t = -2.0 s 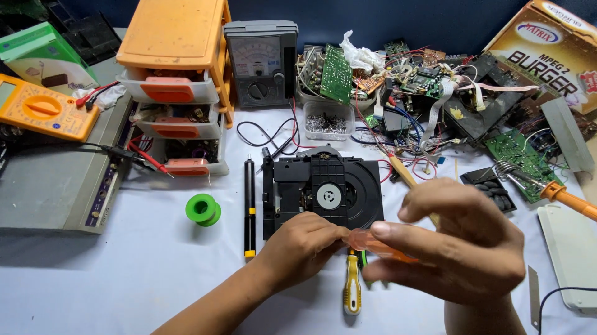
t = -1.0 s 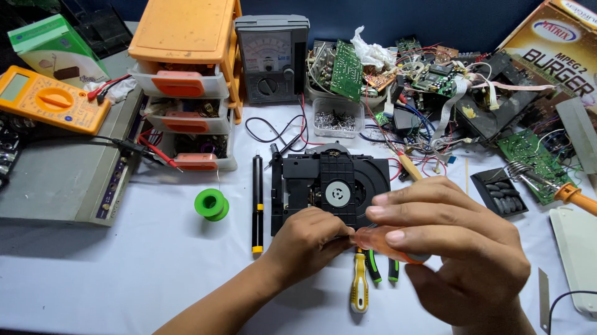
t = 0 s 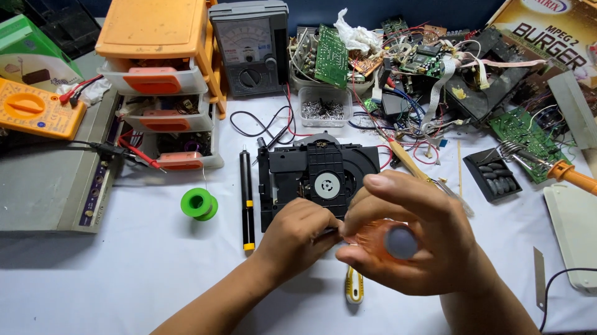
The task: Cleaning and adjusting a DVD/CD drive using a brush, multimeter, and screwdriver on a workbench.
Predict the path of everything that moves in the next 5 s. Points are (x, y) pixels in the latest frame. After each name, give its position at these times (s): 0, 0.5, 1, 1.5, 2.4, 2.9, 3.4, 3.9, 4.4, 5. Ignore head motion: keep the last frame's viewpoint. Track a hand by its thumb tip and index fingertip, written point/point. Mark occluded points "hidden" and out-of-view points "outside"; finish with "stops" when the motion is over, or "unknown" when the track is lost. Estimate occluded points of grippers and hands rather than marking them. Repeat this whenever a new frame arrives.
translucent orange-handled screwdriver: (373, 238) (378, 236) (379, 237) (386, 232) (467, 215) (493, 202) (496, 158) (374, 104) (353, 101) (334, 98)
left hand: (344, 230)/(336, 231) (347, 237)/(339, 222) (336, 227)/(343, 228) (350, 240)/(346, 223) (339, 228)/(326, 233) (320, 186)/(324, 183) (320, 94)/(325, 89) (314, 152)/(322, 139) (312, 153)/(322, 141) (318, 159)/(317, 140)
right hand: (341, 251)/(372, 183) (339, 249)/(352, 190) (335, 245)/(342, 202) (345, 248)/(352, 213) (485, 202)/(491, 175) (548, 176)/(538, 156) (543, 128)/(543, 121) (384, 76)/(401, 82) (371, 70)/(388, 80) (342, 119)/(376, 66)

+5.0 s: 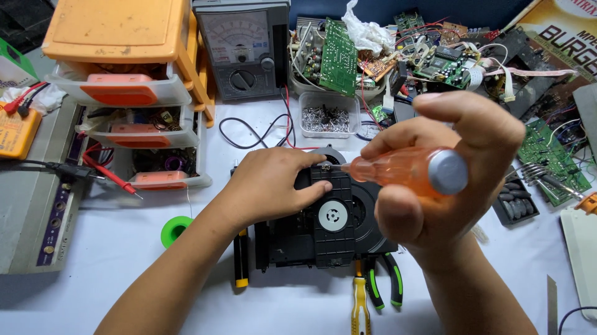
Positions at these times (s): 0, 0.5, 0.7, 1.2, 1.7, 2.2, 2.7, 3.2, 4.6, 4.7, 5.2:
translucent orange-handled screwdriver: (382, 168) (366, 158) (396, 156) (363, 169) (462, 263) (426, 246) (427, 250) (427, 250) hidden hidden hidden
red multimeter probe: (399, 241) (399, 241) (399, 241) (399, 241) (399, 241) (399, 241) (413, 201) (431, 149) (369, 177) (368, 180) (370, 172)
right hand: (397, 206)/(432, 107) (387, 124)/(438, 117) (367, 129)/(420, 125) (372, 168)/(393, 143) (445, 159)/(451, 147) (400, 216)/(403, 179) (397, 230)/(403, 226) (421, 157)/(421, 158) (344, 171)/(349, 169) (342, 174)/(347, 171) (350, 165)/(355, 163)

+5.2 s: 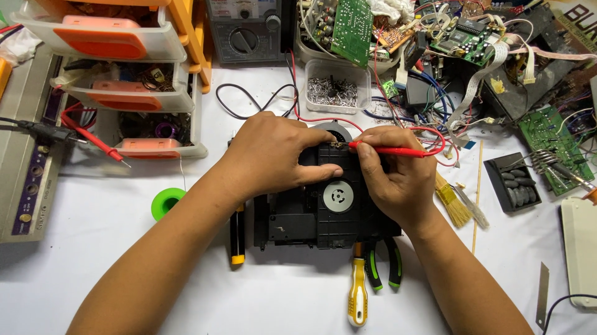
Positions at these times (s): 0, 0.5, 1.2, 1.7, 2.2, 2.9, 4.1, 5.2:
translucent orange-handled screwdriver: (422, 229) (422, 229) (422, 229) (422, 229) (422, 229) (422, 229) (422, 229) (429, 219)
red multimeter probe: (388, 150) (384, 153) (385, 155) (384, 154) (384, 160) (382, 158) (421, 130) (407, 242)
right hand: (363, 142)/(369, 141) (358, 145)/(364, 144) (361, 147)/(368, 145) (358, 147)/(365, 145) (359, 150)/(364, 149) (358, 148)/(364, 147) (394, 128)/(396, 114) (430, 229)/(433, 223)

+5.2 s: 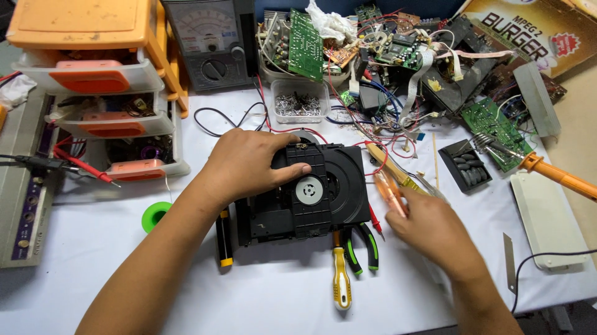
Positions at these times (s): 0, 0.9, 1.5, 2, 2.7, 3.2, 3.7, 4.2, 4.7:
translucent orange-handled screwdriver: (399, 207) (373, 98) (340, 101) (335, 116) (342, 119) (349, 126) (355, 124) (320, 122) (336, 98)
left hand: (308, 169)/(297, 140) (311, 170)/(293, 143) (313, 171)/(287, 152) (312, 172)/(290, 149) (314, 174)/(286, 156) (314, 175)/(290, 152) (314, 173)/(286, 155) (317, 163)/(288, 155) (323, 164)/(288, 160)
right hand: (396, 211)/(400, 208) (361, 115)/(397, 83) (334, 121)/(371, 102) (327, 128)/(378, 87) (321, 132)/(335, 123) (323, 141)/(330, 133) (321, 143)/(329, 138) (346, 120)/(383, 98) (333, 70)/(372, 87)

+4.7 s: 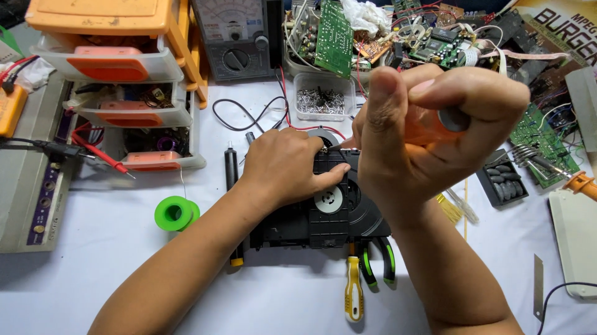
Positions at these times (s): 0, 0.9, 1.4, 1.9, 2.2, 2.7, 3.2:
translucent orange-handled screwdriver: (410, 128) (388, 115) (410, 133) (420, 142) (421, 132) (389, 114) (383, 111)
black DVD drive mechanism: (320, 200) (321, 200) (335, 210) (330, 204) (334, 198) (323, 195) (321, 194)
left hand: (347, 168)/(309, 160) (347, 171)/(332, 137) (347, 160)/(364, 147) (291, 201)/(268, 163) (295, 188)/(273, 163) (281, 177)/(273, 151) (281, 177)/(272, 150)
right hand: (386, 77)/(432, 100) (360, 134)/(404, 49) (381, 130)/(460, 87) (381, 132)/(455, 108) (376, 131)/(473, 97) (345, 105)/(433, 72) (369, 120)/(416, 47)

